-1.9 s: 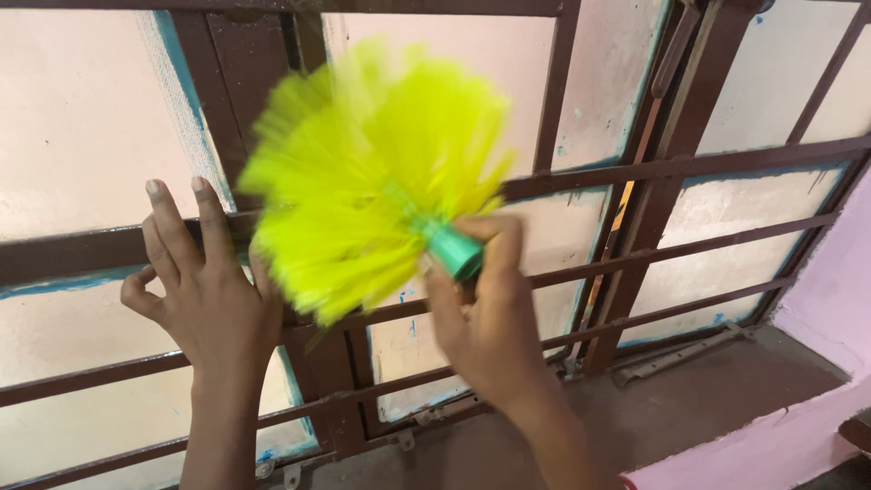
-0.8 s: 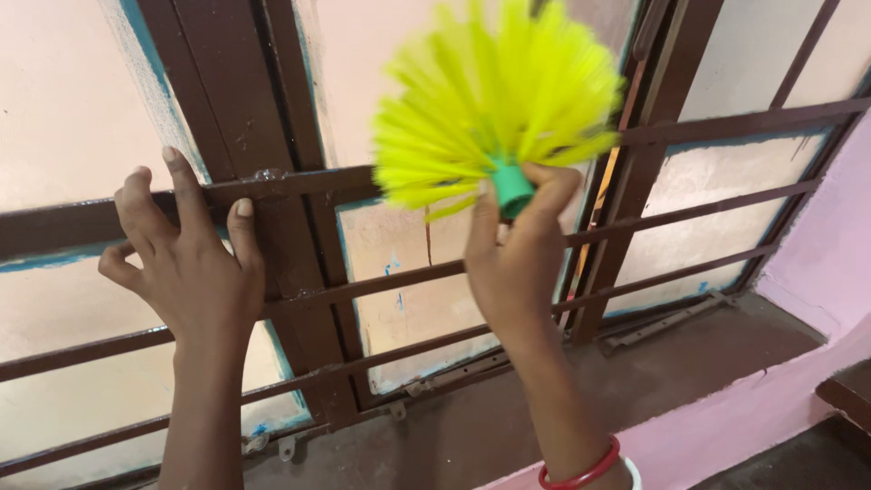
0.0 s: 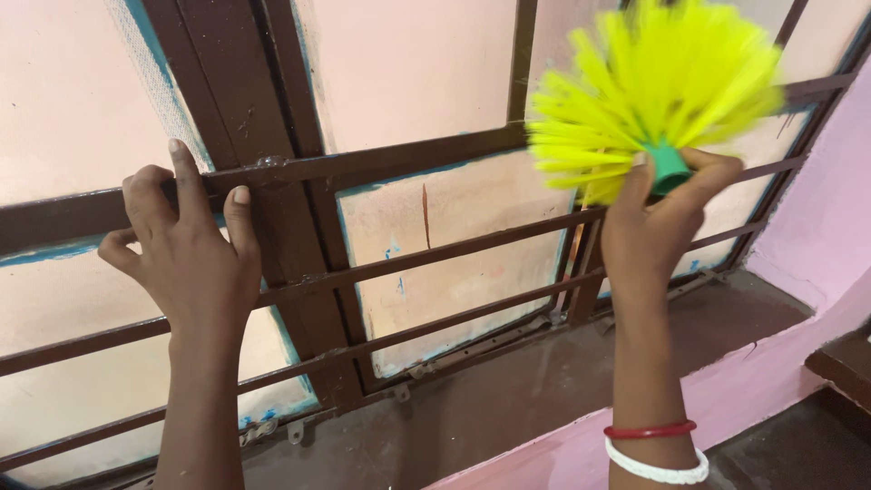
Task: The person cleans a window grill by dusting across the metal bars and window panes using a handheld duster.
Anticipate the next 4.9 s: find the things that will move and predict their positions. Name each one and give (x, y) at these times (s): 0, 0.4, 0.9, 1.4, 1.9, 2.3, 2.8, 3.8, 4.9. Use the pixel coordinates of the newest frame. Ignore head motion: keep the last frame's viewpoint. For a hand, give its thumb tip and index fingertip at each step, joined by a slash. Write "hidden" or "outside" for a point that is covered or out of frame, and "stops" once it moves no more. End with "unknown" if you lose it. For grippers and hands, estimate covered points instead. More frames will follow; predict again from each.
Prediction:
yellow bristle duster with green handle: (653, 112) (500, 135) (596, 136) (380, 169) (341, 89) (356, 308) (314, 56) (332, 61) (581, 165)
left hand: (233, 197)/(177, 163) (234, 197)/(178, 162) (226, 196)/(179, 162) (216, 198)/(191, 166) (207, 200)/(210, 171) (206, 190)/(216, 172) (202, 190)/(214, 174) (194, 174)/(221, 181) (200, 176)/(217, 182)
right hand: (642, 168)/(682, 161) (504, 197)/(538, 178) (604, 184)/(639, 174) (434, 219)/(464, 197) (394, 133)/(439, 112) (383, 330)/(395, 293) (393, 14)/(413, 8) (400, 74)/(435, 33) (571, 207)/(616, 199)

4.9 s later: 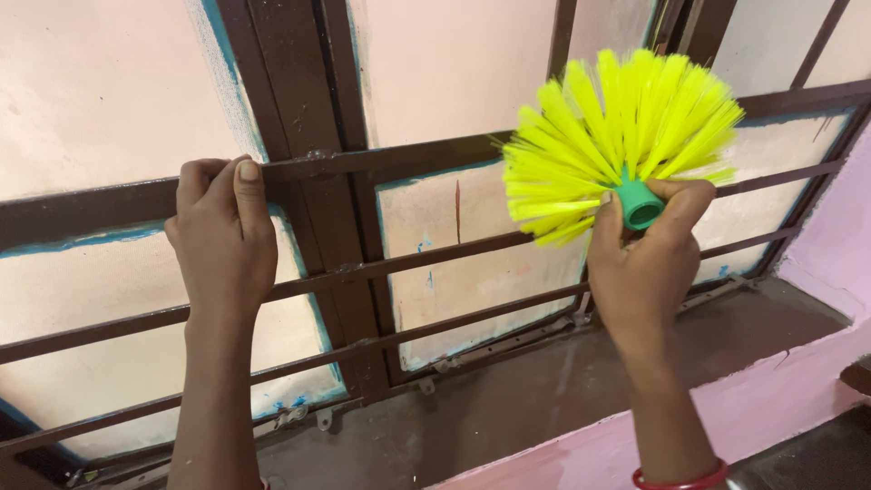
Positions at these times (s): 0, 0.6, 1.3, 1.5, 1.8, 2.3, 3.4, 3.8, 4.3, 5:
yellow bristle duster with green handle: (621, 152) (409, 242) (653, 175) (632, 178) (504, 227) (582, 207) (456, 225) (670, 178) (532, 219) (587, 213)
left hand: (244, 160)/(257, 168) (235, 162)/(247, 164) (331, 267)/(274, 241) (347, 282)/(285, 257) (352, 306)/(296, 262) (351, 314)/(300, 264) (339, 309)/(315, 263) (334, 295)/(303, 261) (332, 301)/(314, 264) (331, 304)/(310, 269)
right hand: (610, 196)/(657, 188) (450, 278)/(475, 254) (654, 211)/(695, 201) (632, 214)/(666, 199) (520, 262)/(549, 243) (605, 242)/(630, 223) (491, 262)/(514, 242) (678, 211)/(707, 203) (521, 270)/(559, 260) (596, 263)/(623, 249)

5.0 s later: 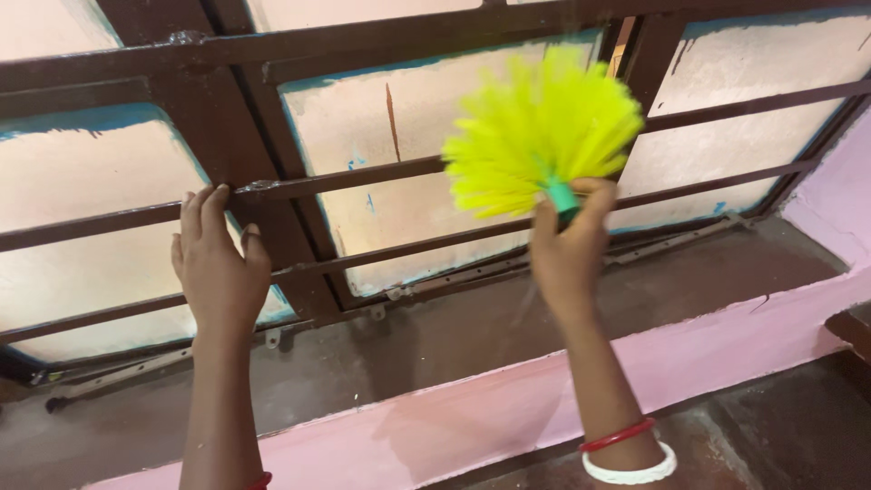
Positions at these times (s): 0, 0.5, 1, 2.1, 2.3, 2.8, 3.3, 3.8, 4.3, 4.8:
yellow bristle duster with green handle: (542, 140) (564, 148) (354, 226) (372, 247) (369, 260) (616, 163) (512, 169) (736, 102) (556, 133) (720, 99)
left hand: (250, 230)/(223, 190) (249, 228)/(220, 189) (249, 231)/(221, 188) (287, 283)/(250, 251) (282, 275)/(244, 247) (319, 188)/(250, 155) (395, 192)/(367, 151) (395, 182)/(374, 160) (391, 183)/(366, 164) (528, 155)/(499, 133)
right hand: (545, 200)/(578, 186) (539, 209)/(572, 204) (373, 286)/(398, 262) (389, 300)/(417, 279) (403, 305)/(424, 281) (630, 196)/(663, 191) (553, 193)/(572, 174) (756, 150)/(785, 142) (593, 182)/(622, 152) (762, 138)/(778, 128)

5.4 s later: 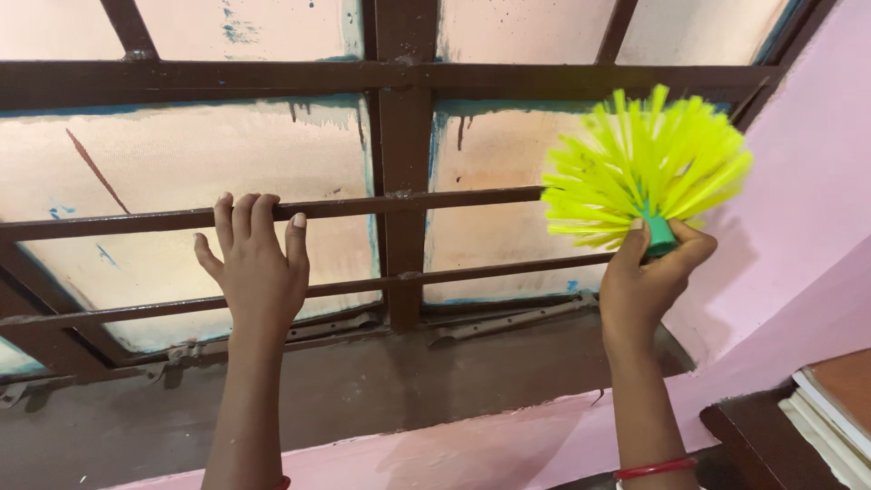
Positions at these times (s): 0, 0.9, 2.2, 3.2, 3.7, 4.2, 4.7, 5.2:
yellow bristle duster with green handle: (642, 174) (410, 177) (485, 125) (754, 72) (447, 79) (749, 56) outside outside
left hand: (296, 220)/(273, 202) (290, 222)/(270, 196) (307, 204)/(285, 203) (352, 191)/(329, 199) (354, 212)/(336, 190) (347, 197)/(324, 202) (347, 191)/(324, 194) (276, 62)/outside
right hand: (638, 227)/(669, 226) (460, 229)/(483, 212) (509, 192)/(538, 175) (734, 148)/(769, 144) (505, 162)/(543, 120) (728, 142)/(764, 139) (646, 76)/(692, 75) (612, 59)/(653, 46)

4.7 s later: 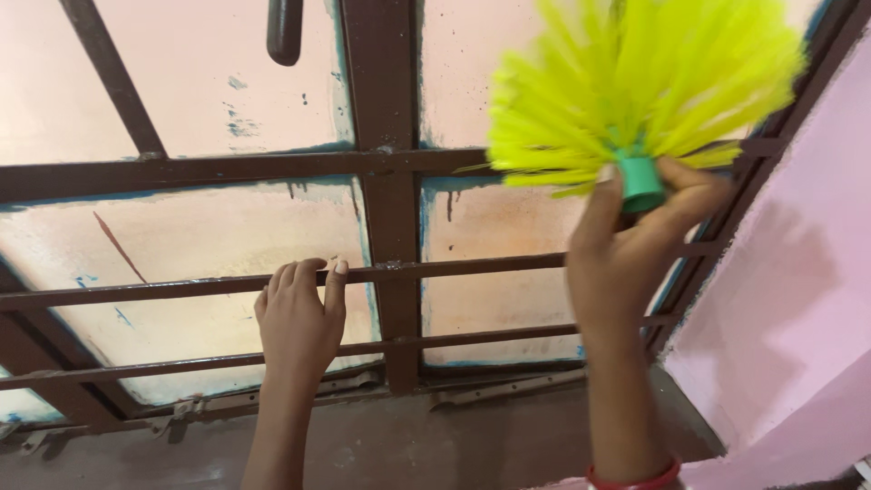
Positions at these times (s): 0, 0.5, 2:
yellow bristle duster with green handle: (637, 93) (546, 74) (752, 32)
left hand: (340, 266)/(321, 266) (268, 161)/(214, 109) (217, 147)/(120, 88)
right hand: (614, 173)/(657, 176) (578, 157)/(619, 145) (751, 133)/(793, 123)

